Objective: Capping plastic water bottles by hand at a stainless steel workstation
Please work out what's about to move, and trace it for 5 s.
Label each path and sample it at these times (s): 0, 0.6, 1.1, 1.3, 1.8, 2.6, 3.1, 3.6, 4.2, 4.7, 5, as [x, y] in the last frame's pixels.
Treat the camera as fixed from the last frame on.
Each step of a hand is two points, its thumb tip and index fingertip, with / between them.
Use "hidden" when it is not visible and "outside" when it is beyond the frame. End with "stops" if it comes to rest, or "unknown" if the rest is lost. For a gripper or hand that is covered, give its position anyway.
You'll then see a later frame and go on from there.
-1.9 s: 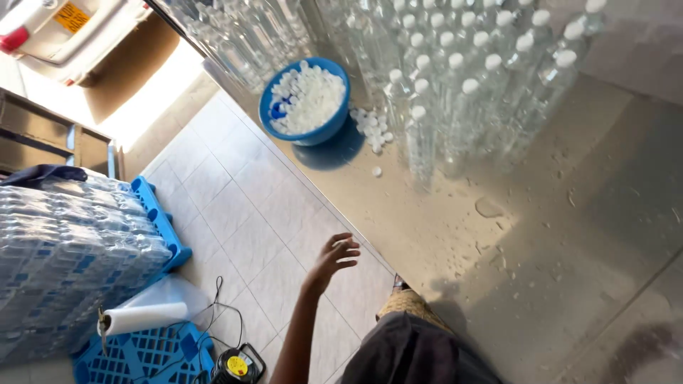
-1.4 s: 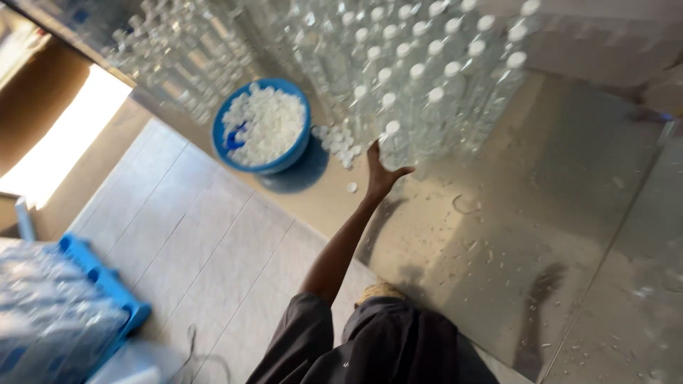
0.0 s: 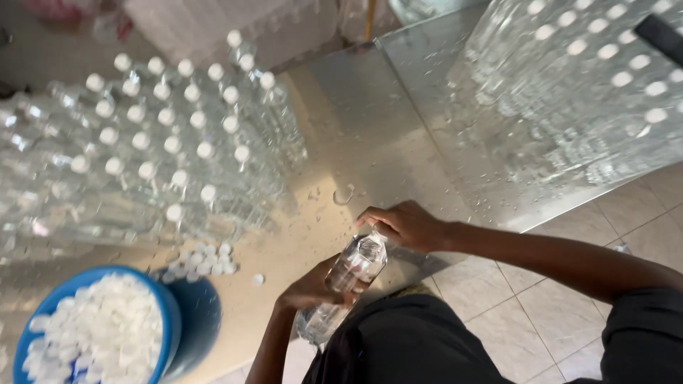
clear water bottle with white cap: [341, 288] [360, 274] [397, 256] [395, 237] [386, 192] [384, 147] stops
clear water bottle with white cap: [208, 222] [208, 222] [208, 222] [208, 222] [208, 222] [206, 255] [278, 272] [294, 303] [335, 286] [371, 220] [387, 196]
left hand: [348, 297]/[355, 262] [347, 284]/[378, 264] [402, 254]/[404, 254] [408, 251]/[402, 211] [396, 208]/[368, 179] [228, 250]/[189, 243] [273, 265]/[288, 244] [293, 315]/[320, 288] [361, 295]/[354, 260] [391, 242]/[354, 203] [396, 218]/[354, 176]
right hand: [373, 223]/[363, 223] [412, 238]/[396, 223] [441, 197]/[453, 214] [430, 207]/[443, 224] [392, 184]/[390, 171] [323, 231]/[320, 208] [263, 218]/[249, 211] [320, 253]/[332, 249] [384, 248]/[392, 267] [376, 222]/[380, 209] [385, 197]/[395, 175]

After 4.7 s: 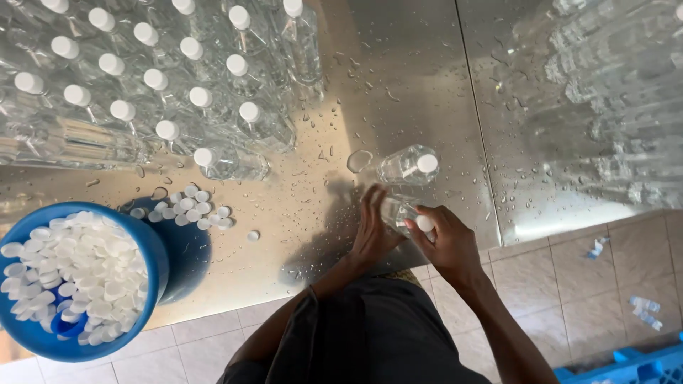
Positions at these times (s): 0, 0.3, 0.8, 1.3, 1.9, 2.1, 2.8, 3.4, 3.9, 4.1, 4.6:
clear water bottle with white cap: [401, 213] [425, 189] [437, 164] stops
clear water bottle with white cap: [269, 129] [269, 129] [269, 129] [271, 155] [318, 231] [309, 237] [308, 257] [328, 291] [332, 226] [342, 181] [401, 106]
left hand: [415, 238]/[385, 188] [427, 213]/[389, 151] [375, 186]/[357, 152] [273, 199]/[257, 191] [321, 240]/[315, 216] [321, 232]/[317, 224] [301, 266]/[322, 230] [310, 299]/[343, 297] [358, 240]/[348, 198] [361, 201]/[333, 159] [294, 219]/[284, 202]
right hand: [409, 224]/[417, 210] [428, 199]/[446, 175] [374, 199]/[384, 164] [244, 137]/[250, 111] [315, 189]/[322, 177] [331, 197]/[333, 179] [332, 215]/[325, 205] [388, 251]/[405, 251] [375, 194]/[379, 195] [353, 163]/[360, 150] [427, 83]/[433, 67]

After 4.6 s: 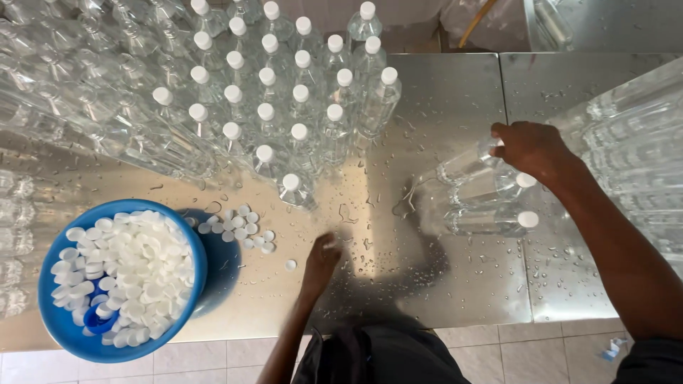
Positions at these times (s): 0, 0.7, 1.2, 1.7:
clear water bottle with white cap: [377, 109] [382, 163] [362, 261] [346, 281]
left hand: [341, 251]/[333, 233] [363, 259]/[347, 229] [376, 278]/[374, 255] [360, 310]/[365, 275]
right hand: [492, 150]/[497, 138] [374, 169]/[403, 114] [414, 216]/[430, 173] [394, 233]/[379, 212]

